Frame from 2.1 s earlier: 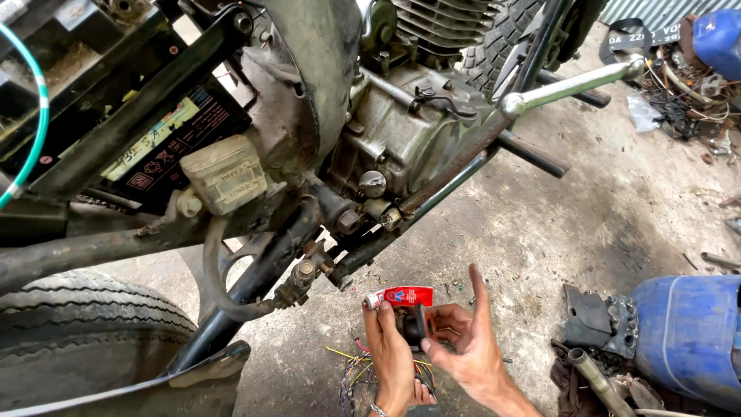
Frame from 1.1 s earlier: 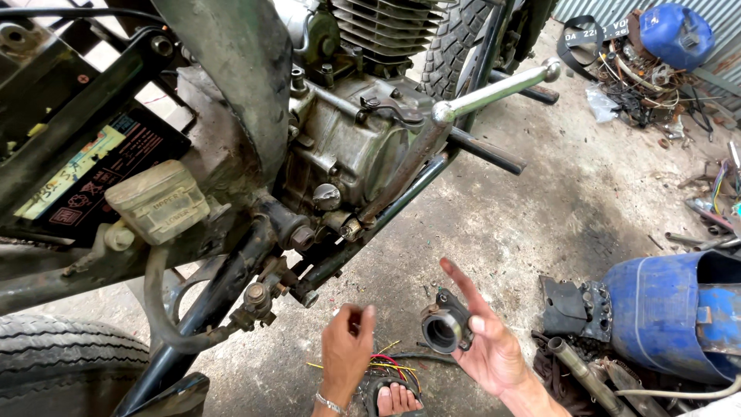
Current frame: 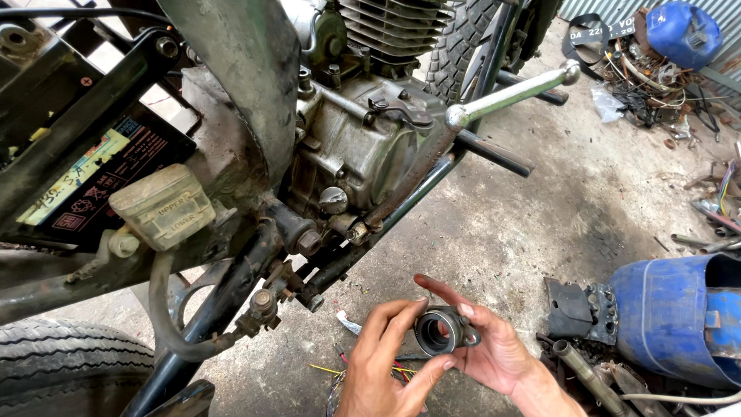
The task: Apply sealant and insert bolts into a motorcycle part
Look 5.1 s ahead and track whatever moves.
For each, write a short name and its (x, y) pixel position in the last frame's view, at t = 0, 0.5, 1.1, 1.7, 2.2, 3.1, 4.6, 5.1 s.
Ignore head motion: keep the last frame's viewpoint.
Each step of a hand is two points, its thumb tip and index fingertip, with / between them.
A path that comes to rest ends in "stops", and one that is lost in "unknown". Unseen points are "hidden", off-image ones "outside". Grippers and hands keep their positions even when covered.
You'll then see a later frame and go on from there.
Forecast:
black rubber intake manifold with clamp: (443, 330) (405, 317) (374, 307) (382, 308) (381, 308) (388, 337) (392, 326) (393, 328)
small metal bolt: hidden hidden hidden hidden hidden (437, 288) (404, 299) (404, 303)
left hand: (452, 357)/(425, 301) (409, 333)/(395, 298) (383, 315)/(367, 290) (388, 314)/(374, 293) (378, 307)/(363, 287) (379, 327)/(383, 317) (400, 316)/(396, 308) (400, 318)/(396, 313)
right hand: (461, 310)/(421, 279) (453, 336)/(455, 250) (472, 284)/(470, 266) (440, 285)/(438, 262) (430, 292)/(425, 272) (431, 289)/(426, 279) (406, 304)/(409, 275) (410, 309)/(406, 286)

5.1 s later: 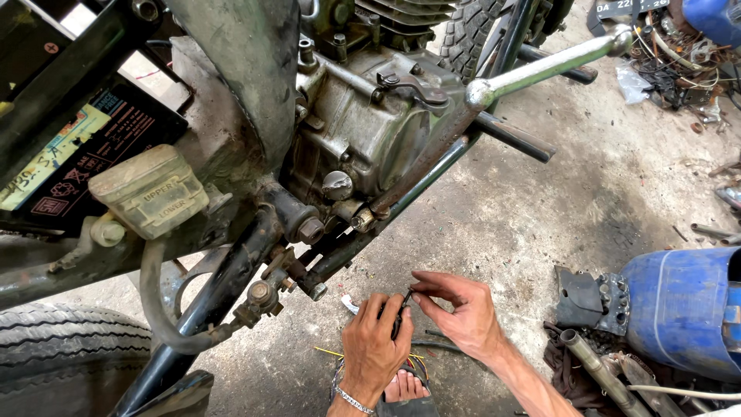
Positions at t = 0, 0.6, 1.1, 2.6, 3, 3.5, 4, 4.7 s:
black rubber intake manifold with clamp: (398, 317) (407, 325) (392, 312) (381, 300) (382, 299) (393, 304) (399, 302) (403, 303)
small metal bolt: (410, 292) (419, 300) (450, 283) (421, 328) (424, 327) (416, 325) (427, 319) (432, 318)
left hand: (405, 308)/(402, 302) (418, 311)/(413, 307) (372, 292)/(392, 290) (391, 292)/(350, 287) (386, 290)/(353, 297) (410, 304)/(366, 291) (429, 318)/(377, 301) (436, 324)/(379, 306)
right hand: (416, 299)/(413, 274) (422, 313)/(413, 290) (454, 277)/(434, 273) (420, 341)/(426, 331) (421, 343)/(429, 326) (415, 342)/(420, 322) (423, 339)/(431, 324) (432, 335)/(436, 332)

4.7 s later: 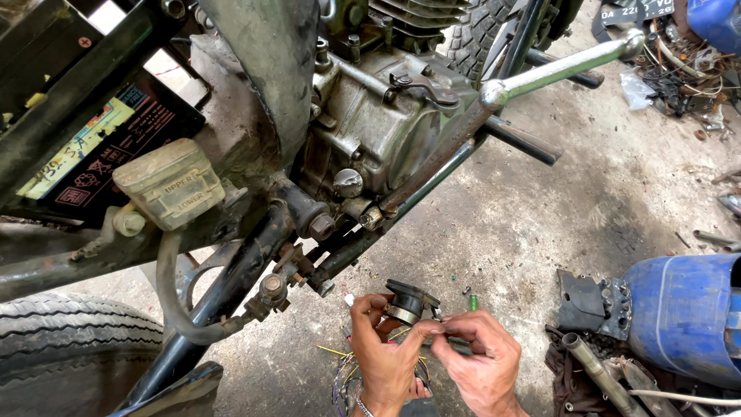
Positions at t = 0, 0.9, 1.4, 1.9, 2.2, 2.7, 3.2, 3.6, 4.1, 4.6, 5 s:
black rubber intake manifold with clamp: (409, 301) (430, 308) (427, 304) (412, 293) (408, 293) (414, 296) (420, 302) (429, 298) (431, 295) (427, 293) (417, 289)
small metal bolt: (438, 316) (448, 316) (449, 314) (435, 305) (433, 299) (438, 305) (446, 304) (454, 297) (453, 291) (450, 288) (438, 298)
left hand: (441, 322)/(386, 303) (443, 323)/(421, 300) (431, 326)/(421, 294) (425, 319)/(407, 284) (423, 313)/(399, 286) (429, 316)/(403, 290) (444, 328)/(406, 298) (447, 320)/(417, 291) (440, 316)/(419, 292) (434, 315)/(406, 297) (418, 310)/(397, 287)
right hand: (437, 333)/(442, 329) (452, 325)/(464, 283) (459, 316)/(444, 311) (451, 322)/(447, 296) (455, 322)/(450, 290) (438, 321)/(468, 291) (447, 321)/(471, 297) (448, 315)/(475, 295) (451, 306)/(479, 292) (446, 303)/(474, 288) (429, 301)/(455, 289)

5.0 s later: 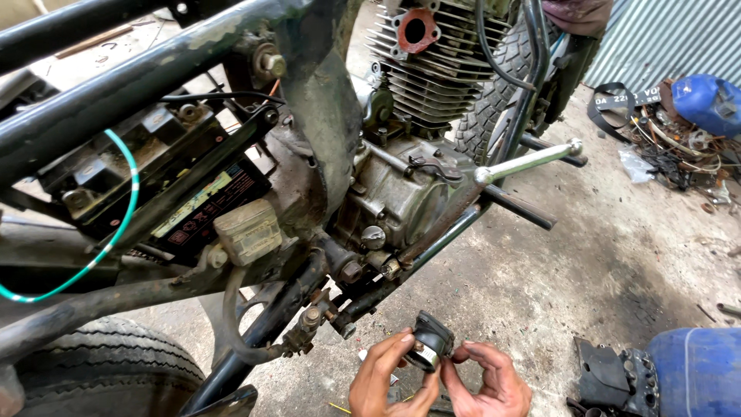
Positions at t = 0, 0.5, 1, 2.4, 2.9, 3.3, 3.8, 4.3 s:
black rubber intake manifold with clamp: (430, 343) (412, 344) (415, 358) (427, 357) (442, 339) (445, 338) (443, 352) (444, 349)
small metal bolt: (449, 353) (439, 345) hidden (443, 338) (461, 323) (463, 317) (459, 326) (464, 328)
left hand: (430, 362)/(411, 337) (423, 359)/(393, 332) (419, 354)/(402, 358) (448, 370)/(412, 365) unknown
right hand: (441, 357)/(464, 345) (436, 356)/(449, 345) (432, 356)/(439, 347) (445, 353)/(454, 349) (460, 333)/(472, 335) (466, 336)/(473, 332) (468, 347)/(472, 337) (470, 347)/(474, 338)

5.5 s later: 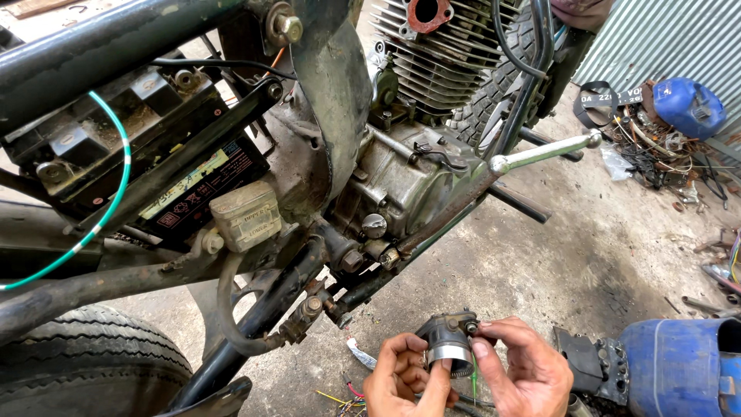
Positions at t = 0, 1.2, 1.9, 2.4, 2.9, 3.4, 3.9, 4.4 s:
black rubber intake manifold with clamp: (448, 342) (447, 349) (451, 341) (452, 352) (429, 343) (424, 336) (426, 335) (433, 342)
small metal bolt: (470, 324) (471, 326) (479, 334) (479, 340) (450, 327) hidden hidden hidden
small metal bolt: hidden hidden hidden hidden (478, 339) (473, 340) (471, 342) (448, 341)
left hand: (448, 355)/(426, 348) (435, 370)/(426, 354) (479, 379)/(421, 322) (458, 367)/(436, 337) (438, 358)/(411, 328) (433, 353)/(406, 322) (432, 351)/(411, 324) (444, 360)/(418, 328)
right hand: (477, 343)/(482, 332) (471, 341)/(481, 332) (479, 346)/(489, 333) (479, 351)/(488, 338) (497, 307)/(495, 297) (463, 347)/(468, 340) (464, 343)/(462, 342) (457, 361)/(448, 349)

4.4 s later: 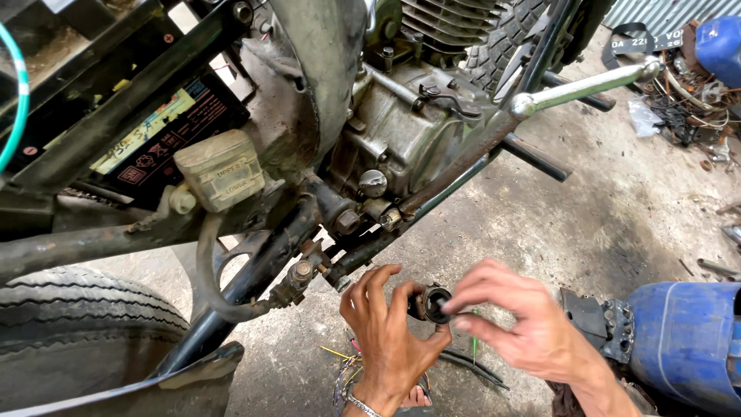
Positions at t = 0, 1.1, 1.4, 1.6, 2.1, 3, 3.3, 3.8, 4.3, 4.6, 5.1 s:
black rubber intake manifold with clamp: (432, 303) (420, 305) (419, 301) (415, 306) (432, 310) (430, 313) (434, 317) (415, 330) (422, 321) (424, 324) (425, 313)
small metal bolt: (442, 307) hidden hidden hidden (454, 318) (478, 315) (442, 319) hidden hidden hidden hidden
left hand: (443, 321)/(417, 289) (417, 322)/(413, 295) (415, 322)/(414, 295) (418, 330)/(414, 294) (436, 331)/(423, 293) (440, 330)/(422, 297) (441, 332)/(428, 300) (449, 334)/(424, 301) (424, 331)/(419, 303) (432, 333)/(422, 310) (443, 327)/(410, 291)
right hand: (455, 324)/(446, 312) (414, 323)/(405, 320) (413, 319)/(413, 314) (413, 322)/(420, 317) (464, 323)/(456, 317) (493, 313)/(492, 304) (460, 330)/(454, 316) (421, 327)/(417, 330) (423, 326)/(403, 307) (420, 320)/(404, 306) (475, 312)/(476, 292)

